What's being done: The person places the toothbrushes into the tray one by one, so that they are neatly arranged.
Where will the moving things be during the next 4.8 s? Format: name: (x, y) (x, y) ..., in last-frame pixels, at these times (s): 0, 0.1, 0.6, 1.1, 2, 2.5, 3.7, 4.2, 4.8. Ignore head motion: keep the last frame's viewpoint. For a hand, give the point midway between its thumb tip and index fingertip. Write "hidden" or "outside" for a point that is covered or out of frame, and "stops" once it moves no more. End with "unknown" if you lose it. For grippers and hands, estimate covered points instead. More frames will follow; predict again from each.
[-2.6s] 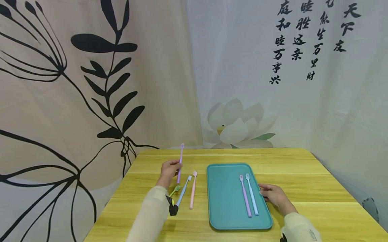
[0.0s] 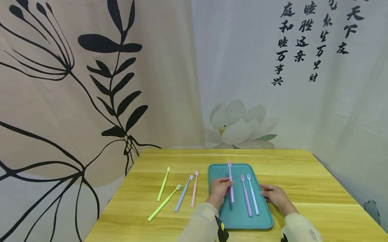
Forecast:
purple toothbrush: (231, 182) (232, 182) (237, 187) (239, 189) (240, 195) stops
left hand: (229, 181) (230, 182) (235, 186) (237, 188) (237, 193) (237, 193) (221, 174) (206, 166) (185, 162)

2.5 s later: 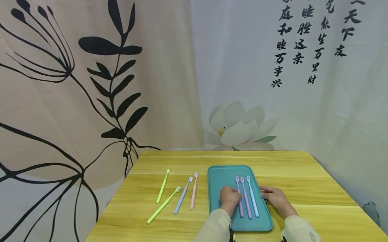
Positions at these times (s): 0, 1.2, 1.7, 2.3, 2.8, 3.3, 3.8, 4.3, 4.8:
left hand: (236, 194) (221, 175) (205, 168) (185, 163) (170, 162) (158, 164) (156, 172) (158, 178) (160, 182)

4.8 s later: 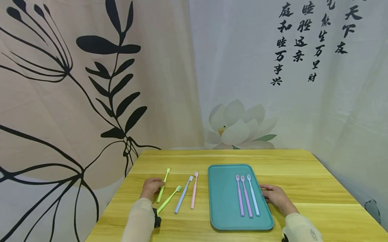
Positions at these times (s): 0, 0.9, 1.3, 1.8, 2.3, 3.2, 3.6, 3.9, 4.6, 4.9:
lime green toothbrush: (164, 186) (163, 185) (163, 184) (162, 178) (167, 172) (183, 168) (189, 169) (193, 171) (203, 174) (210, 176)
left hand: (160, 182) (161, 183) (160, 183) (159, 176) (164, 170) (180, 167) (188, 169) (190, 167) (201, 172) (208, 174)

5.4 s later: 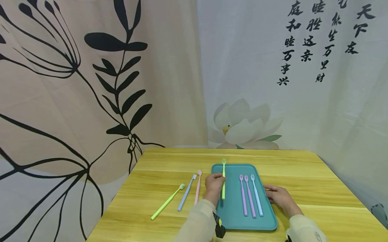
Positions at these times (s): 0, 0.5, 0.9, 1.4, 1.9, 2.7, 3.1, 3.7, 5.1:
lime green toothbrush: (224, 179) (231, 184) (234, 187) (237, 190) (238, 194) stops
left hand: (221, 176) (228, 182) (231, 185) (234, 188) (234, 192) (231, 192) (231, 190) (226, 176) (179, 164)

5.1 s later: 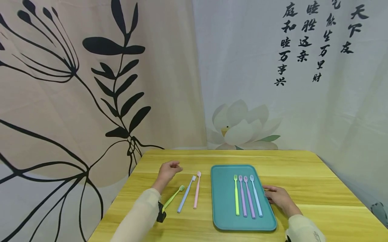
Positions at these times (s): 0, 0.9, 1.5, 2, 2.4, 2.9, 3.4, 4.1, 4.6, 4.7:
lime green toothbrush: (169, 202) (169, 202) (169, 202) (169, 202) (168, 203) (166, 201) (167, 190) (183, 180) (193, 177) (194, 177)
left hand: (178, 165) (162, 184) (165, 194) (166, 199) (167, 201) (165, 198) (166, 188) (181, 177) (191, 174) (193, 173)

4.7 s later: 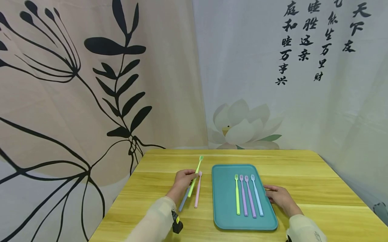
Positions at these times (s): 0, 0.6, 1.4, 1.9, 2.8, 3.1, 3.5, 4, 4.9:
lime green toothbrush: (195, 176) (206, 174) (220, 176) (224, 179) (230, 187) (231, 190) (232, 192) stops
left hand: (194, 173) (204, 171) (218, 173) (223, 176) (226, 184) (227, 186) (228, 189) (227, 191) (223, 180)

